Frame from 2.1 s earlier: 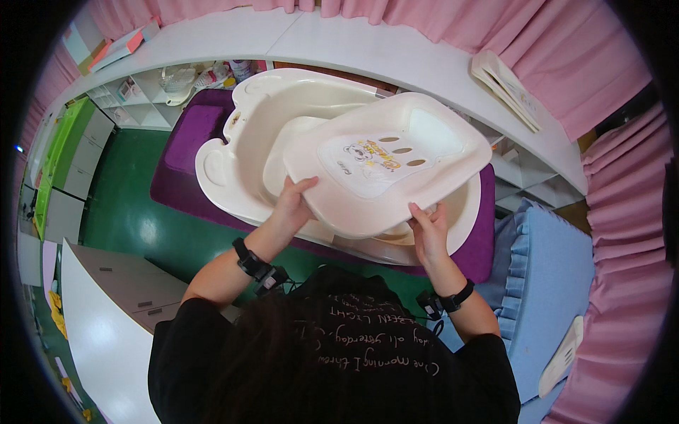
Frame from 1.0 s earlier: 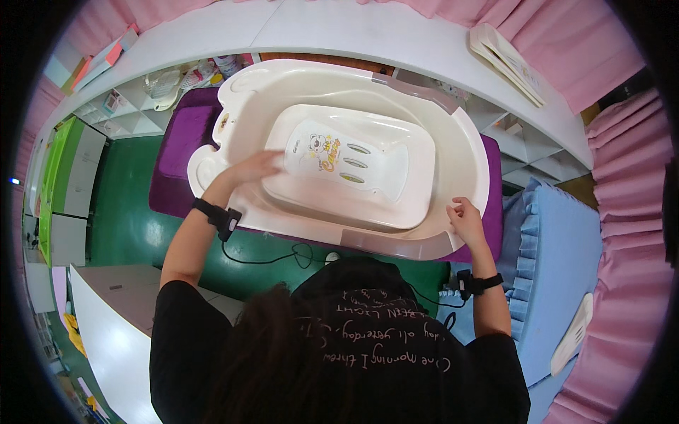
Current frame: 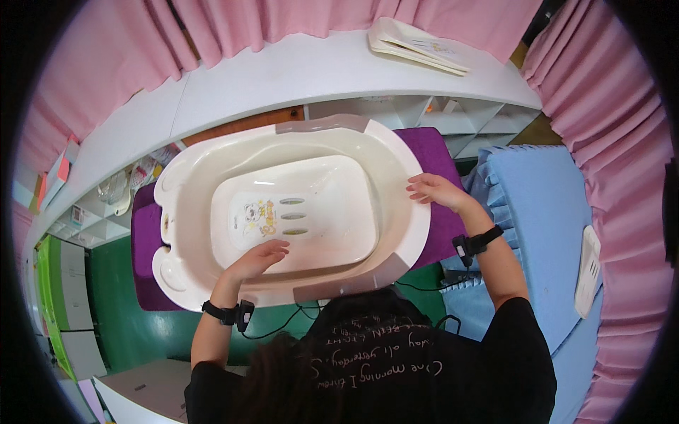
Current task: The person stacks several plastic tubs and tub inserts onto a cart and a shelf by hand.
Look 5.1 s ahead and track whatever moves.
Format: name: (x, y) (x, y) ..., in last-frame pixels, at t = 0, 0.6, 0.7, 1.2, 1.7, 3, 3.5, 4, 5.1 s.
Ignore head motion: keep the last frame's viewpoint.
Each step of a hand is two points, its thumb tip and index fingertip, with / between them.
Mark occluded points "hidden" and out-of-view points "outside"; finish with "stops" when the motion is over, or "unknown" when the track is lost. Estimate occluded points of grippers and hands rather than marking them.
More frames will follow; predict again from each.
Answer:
cream plastic baby bath insert: (420, 43) (420, 43) (420, 43) (420, 43) (422, 48) (391, 86) (343, 227) (314, 263) (288, 234)
left hand: (283, 255)/(288, 246) (344, 240)/(344, 232) (364, 244)/(362, 236) (398, 269)/(379, 251) (401, 270)/(385, 253) (363, 223)/(361, 219) (236, 267)/(245, 246) (244, 344)/(231, 309) (359, 297)/(348, 276)
right hand: (415, 185)/(409, 183) (442, 118)/(439, 121) (439, 108)/(435, 111) (416, 74)/(419, 61) (422, 68)/(425, 56) (461, 106)/(457, 96) (426, 158)/(420, 151) (350, 158)/(346, 134) (364, 154)/(356, 143)

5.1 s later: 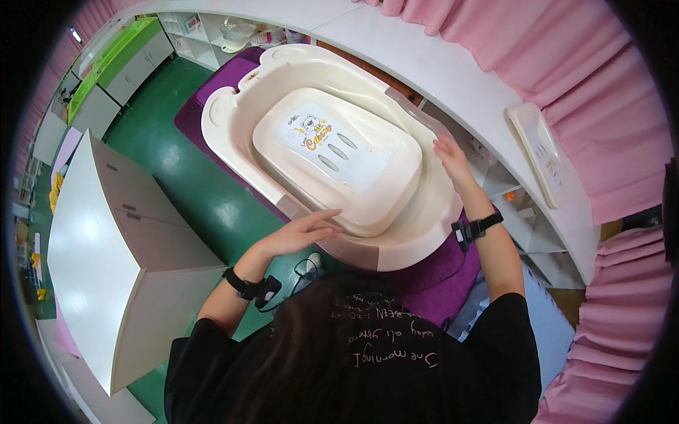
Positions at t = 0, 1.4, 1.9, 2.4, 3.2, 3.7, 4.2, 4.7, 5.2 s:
cream plastic baby bath insert: (538, 154) (538, 154) (539, 138) (544, 137) (415, 180) (357, 153) (340, 161) (333, 142) (333, 142)
left hand: (331, 231)/(339, 211) (359, 231)/(363, 229) (355, 236)/(358, 234) (366, 236)/(369, 232) (311, 157)/(324, 161) (295, 182)/(295, 173) (315, 193)/(314, 185) (323, 208)/(328, 214) (337, 202)/(344, 203)
right hand: (435, 148)/(438, 138) (530, 181)/(526, 178) (540, 170)/(533, 167) (549, 172)/(548, 168) (502, 132)/(484, 130) (450, 168)/(434, 166) (400, 210)/(404, 202) (403, 206)/(413, 189) (467, 195)/(461, 189)

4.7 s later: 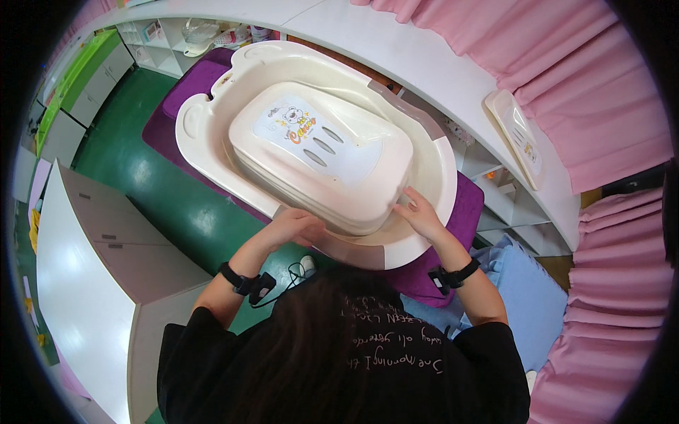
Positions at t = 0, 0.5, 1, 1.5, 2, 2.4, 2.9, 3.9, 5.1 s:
cream plastic baby bath insert: (517, 138) (517, 138) (517, 138) (512, 130) (507, 143) (430, 162) (349, 194) (390, 128) (390, 128)
left hand: (317, 220)/(322, 224) (332, 211)/(339, 211) (351, 225)/(356, 225) (351, 236)/(355, 234) (350, 234)/(356, 231) (285, 193)/(293, 186) (276, 226)/(279, 209) (307, 223)/(320, 218) (447, 253)/(451, 252)
right hand: (397, 205)/(404, 186) (461, 188)/(453, 182) (507, 166)/(502, 163) (516, 155)/(511, 153) (525, 181)/(521, 178) (519, 165)/(503, 159) (441, 163)/(421, 161) (413, 197)/(407, 187) (473, 403)/(473, 400)

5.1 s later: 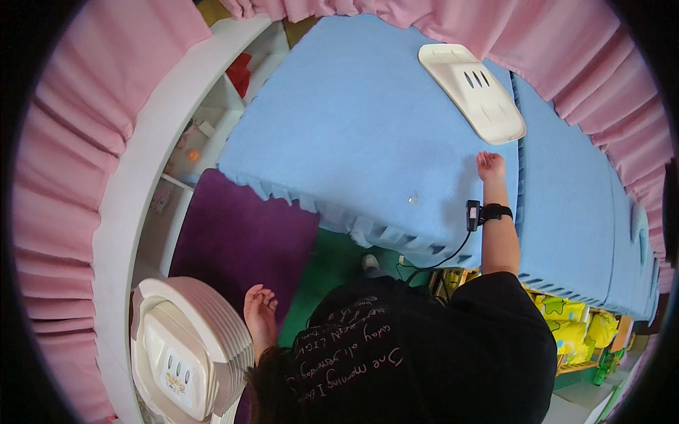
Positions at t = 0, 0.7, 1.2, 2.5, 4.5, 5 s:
cream plastic baby bath insert: (472, 90) (471, 90) (469, 89) (354, 163) (217, 387) (205, 385)
left hand: (259, 295)/(259, 287) (270, 280)/(270, 273) (271, 296)/(271, 288) (283, 298)/(285, 289) outside (205, 423)/(199, 413)
right hand: (491, 153)/(487, 151) (494, 138)/(491, 145) (487, 137)/(485, 134) (351, 237)/(338, 214) (242, 291)/(242, 289) (237, 319)/(251, 313)

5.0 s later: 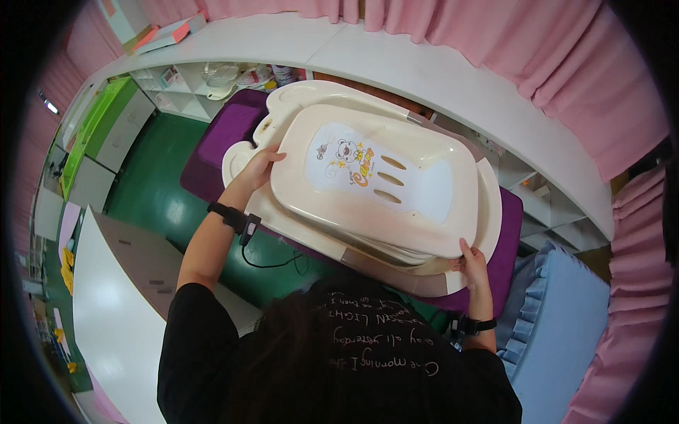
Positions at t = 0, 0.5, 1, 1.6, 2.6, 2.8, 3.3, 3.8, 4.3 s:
cream plastic baby bath insert: (377, 182) (371, 187) (378, 176) (400, 148) stops
left hand: (286, 155)/(295, 146) (300, 160)/(299, 149) (307, 166)/(310, 149) (428, 207)/(435, 209) outside outside outside outside (345, 416)/(352, 416)
right hand: (464, 239)/(459, 249) (433, 248)/(438, 261) (427, 234)/(430, 242) (451, 355)/(452, 353) outside (283, 423)/(282, 419) (229, 410)/(230, 407) (211, 421)/(213, 418) (185, 400)/(171, 392)

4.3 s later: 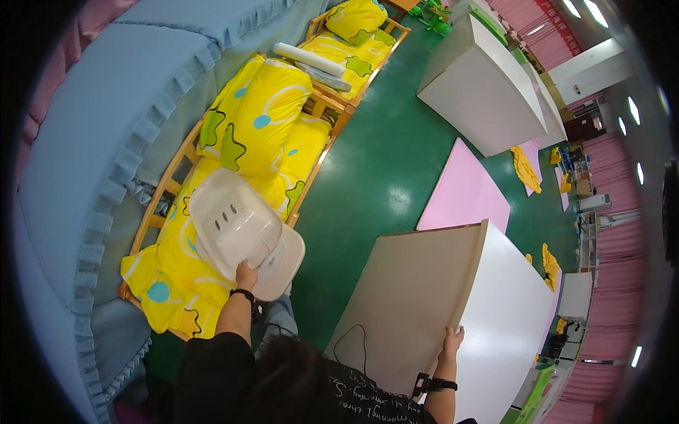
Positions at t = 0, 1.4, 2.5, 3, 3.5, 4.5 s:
cream plastic baby bath insert: (233, 220) (219, 205) (464, 397) outside outside outside
left hand: (257, 266)/(250, 259) (184, 203)/(189, 203) (471, 362)/(480, 362) outside outside outside
right hand: (449, 329)/(463, 327) (439, 323)/(442, 314) outside outside outside outside

